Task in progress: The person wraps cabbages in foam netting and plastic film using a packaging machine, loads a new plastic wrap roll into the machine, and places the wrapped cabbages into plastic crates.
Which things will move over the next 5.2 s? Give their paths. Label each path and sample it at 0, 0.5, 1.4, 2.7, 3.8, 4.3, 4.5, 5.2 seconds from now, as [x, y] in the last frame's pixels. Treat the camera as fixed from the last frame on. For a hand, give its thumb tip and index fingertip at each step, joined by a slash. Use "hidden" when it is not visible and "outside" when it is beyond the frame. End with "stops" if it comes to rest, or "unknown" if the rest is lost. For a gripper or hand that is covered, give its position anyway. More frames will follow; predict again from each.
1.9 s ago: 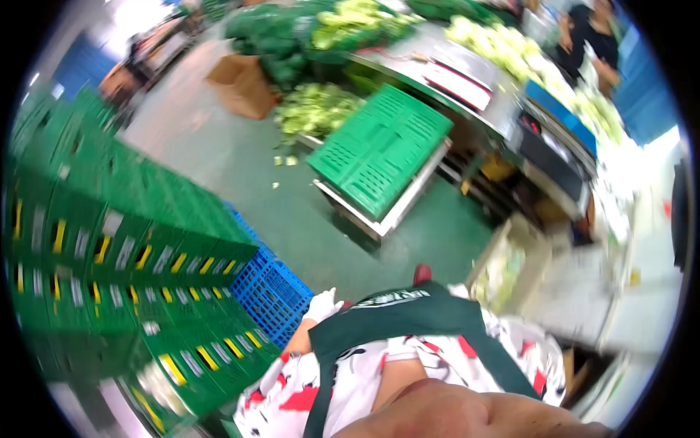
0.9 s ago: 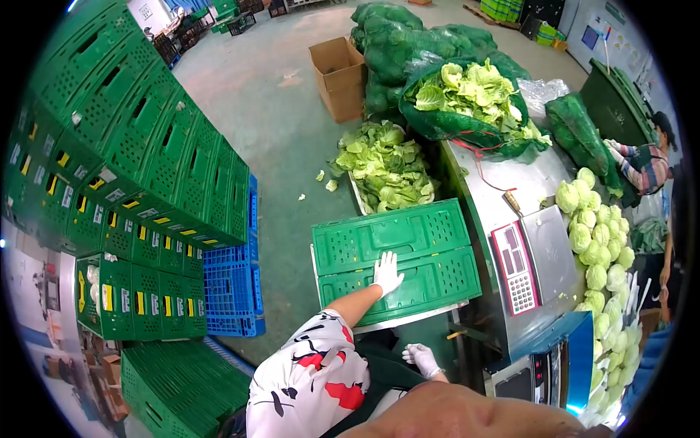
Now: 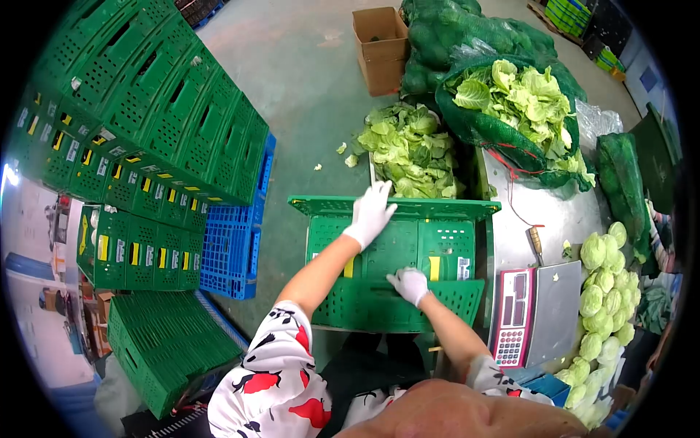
green folding plastic crate: [392, 265] [389, 272] [396, 275] [428, 294] stops
pair of cabbages in foam net: hidden hidden [593, 419] [585, 412] outside outside stops
left hand: [395, 206]/[390, 182] [362, 313]/[368, 300] [340, 296]/[341, 282] [585, 415]/[593, 408] outside/[597, 418] outside/[547, 432] [532, 434]/[552, 423] outside
right hand: [387, 277]/[400, 282] [409, 286]/[424, 294] [498, 308]/[513, 305] [580, 417]/[573, 414] outside outside outside outside

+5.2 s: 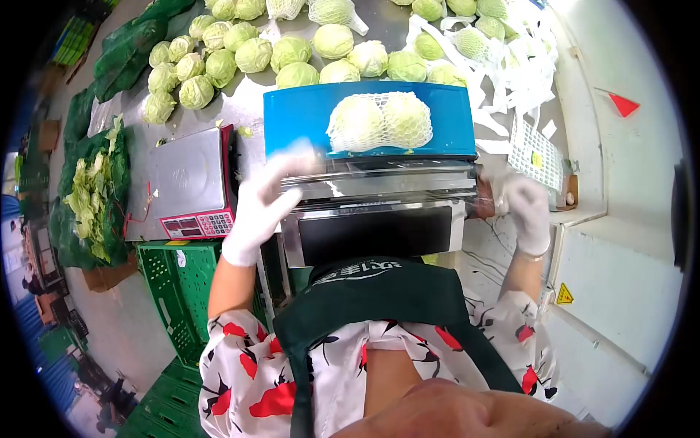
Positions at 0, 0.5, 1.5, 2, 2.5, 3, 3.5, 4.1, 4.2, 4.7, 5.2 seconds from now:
pair of cabbages in foam net: [380, 122] [376, 111] [374, 242] [372, 266] [356, 306] [204, 284] [207, 255] hidden hidden hidden [205, 258]
single cabbage in foam net: [331, 10] [331, 10] [331, 10] [331, 10] [331, 10] [331, 10] [331, 10] [323, 6] [333, 5] [360, 50] [373, 118]
left hand: [308, 198]/[311, 158] [352, 128]/[329, 95] [324, 263]/[327, 241] [347, 278]/[348, 272] [326, 300]/[359, 279] [197, 303]/[206, 267] [205, 246]/[214, 243] [183, 280]/[179, 292] [182, 281]/[177, 290] [288, 102]/[276, 77] [329, 149]/[301, 110]
right hand: [499, 191]/[490, 168] [400, 139]/[415, 93] [421, 256]/[421, 250] [403, 266]/[399, 264] [403, 239]/[365, 242] [231, 287]/[226, 257] [300, 168]/[304, 157] [317, 22]/outside [325, 11]/outside [372, 42]/[363, 45] [411, 139]/[448, 119]

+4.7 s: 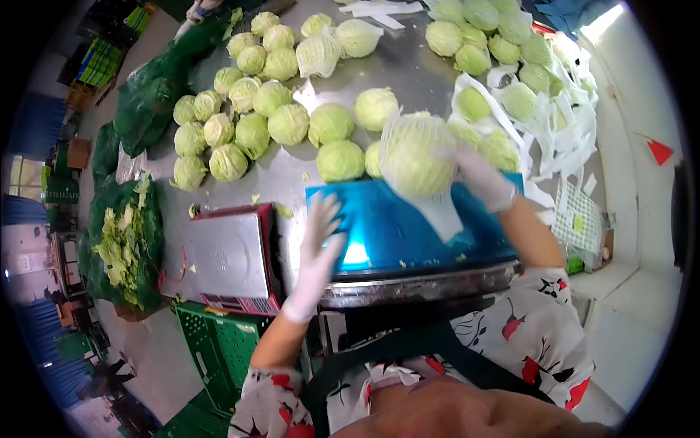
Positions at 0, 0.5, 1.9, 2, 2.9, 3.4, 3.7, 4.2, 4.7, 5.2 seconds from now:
single cabbage in foam net: [419, 157] [432, 246] [433, 373] [431, 374] [416, 354] [379, 422] [326, 411] [248, 375] hidden hidden
pair of cabbages in foam net: hidden hidden hidden hidden hidden hidden [397, 77] [397, 77] [403, 66] [416, 66]
left hand: [340, 234]/[322, 193] [383, 276]/[353, 237] [422, 365]/[419, 346] [420, 364]/[418, 348] [389, 363]/[388, 362] [367, 367]/[372, 349] [302, 376]/[331, 366] [230, 364]/[240, 355] [358, 135]/[344, 106] [426, 94]/[393, 64]
right hand: [435, 149]/[420, 144] [468, 264]/[506, 236] [455, 359]/[442, 341] [452, 358]/[438, 343] [438, 346]/[434, 353] [376, 379]/[370, 378] [390, 343]/[390, 332] [444, 215]/[441, 209] [400, 43]/[421, 33] [405, 45]/[417, 47]

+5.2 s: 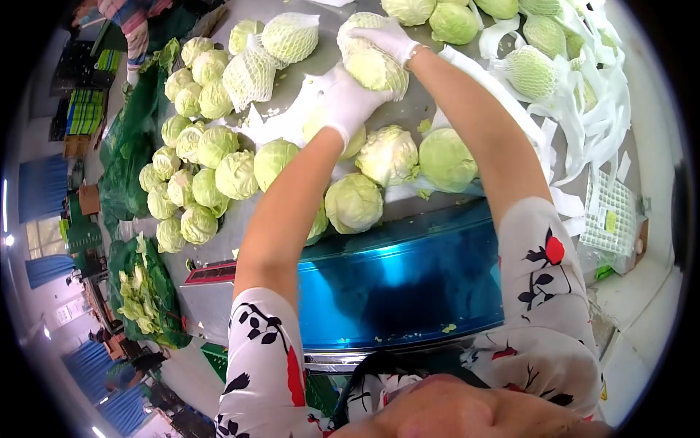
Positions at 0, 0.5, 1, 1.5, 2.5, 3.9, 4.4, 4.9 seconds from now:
pair of cabbages in foam net: [372, 55] [423, 281] [409, 344] [409, 344] [412, 368] [413, 387] outside [252, 425]
left hand: [392, 95]/[336, 63] [380, 357]/[315, 281] [350, 374]/[327, 327] [340, 367]/[315, 354] [349, 383]/[354, 345] [374, 397]/[383, 391] outside outside/[245, 421]
right hand: [347, 31]/[372, 24] [477, 266]/[486, 210] [482, 354]/[505, 329] [482, 349]/[490, 336] [457, 393]/[459, 351] [424, 394]/[422, 389] outside/[346, 430] [260, 434]/[257, 420]

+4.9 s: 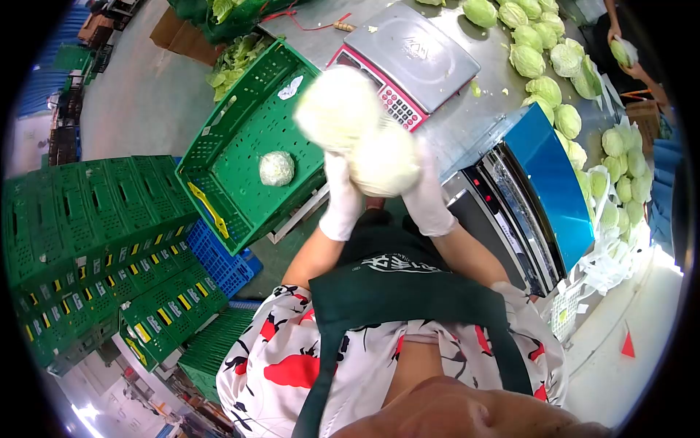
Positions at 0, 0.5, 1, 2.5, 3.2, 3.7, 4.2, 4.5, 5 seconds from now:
pair of cabbages in foam net: [359, 134] [301, 145] [307, 134] stops
single cabbage in foam net: [565, 59] [565, 59] [565, 59] [560, 204] [556, 197] [556, 197] [528, 250] [486, 263] [486, 261]
left hand: [320, 148]/[342, 121] [300, 137]/[297, 149] [321, 105]/[310, 100] [574, 207]/[580, 167] [510, 187]/[523, 169] [557, 206]/[589, 157] [549, 246]/[538, 229] [505, 247]/[485, 261] [473, 226]/[476, 222]
right hand: [407, 150]/[389, 136] [413, 181]/[406, 177] [589, 141]/[580, 137] [583, 206]/[583, 201] [554, 260]/[557, 257] [576, 236]/[605, 211] [557, 270]/[548, 255] [520, 274]/[494, 276] [508, 299]/[504, 301]

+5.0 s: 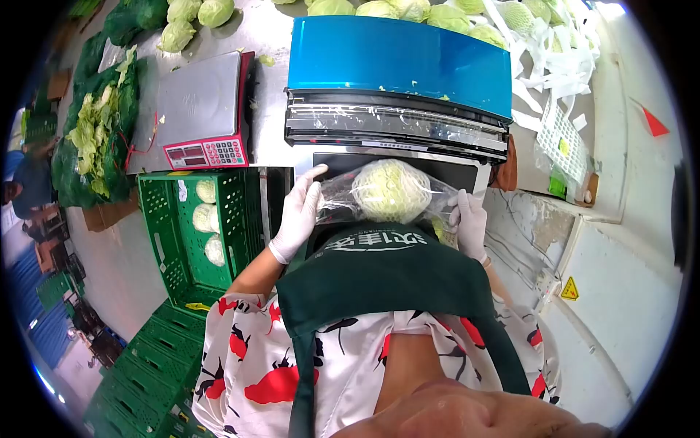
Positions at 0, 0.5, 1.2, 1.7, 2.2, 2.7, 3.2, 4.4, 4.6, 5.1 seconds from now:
single cabbage in foam net: [392, 192] [408, 216] [224, 213] [177, 182] stops
bundle of small cabbages in foam net: outside outside outside outside outside outside [412, 70] [421, 55] [413, 43] [404, 199]
left hand: [323, 189]/[330, 179] [369, 213]/[369, 207] [201, 213]/[213, 196] [188, 60]/[189, 55] outside outside [378, 79]/[355, 59] [380, 89]/[384, 15] [389, 70]/[375, 13] [367, 170]/[373, 174]
right hand: [449, 205]/[447, 210] [386, 218]/[386, 219] [383, 145]/[379, 136] outside outside outside [447, 67]/[459, 51] [458, 87]/[465, 23] [444, 70]/[452, 19] [447, 188]/[430, 182]

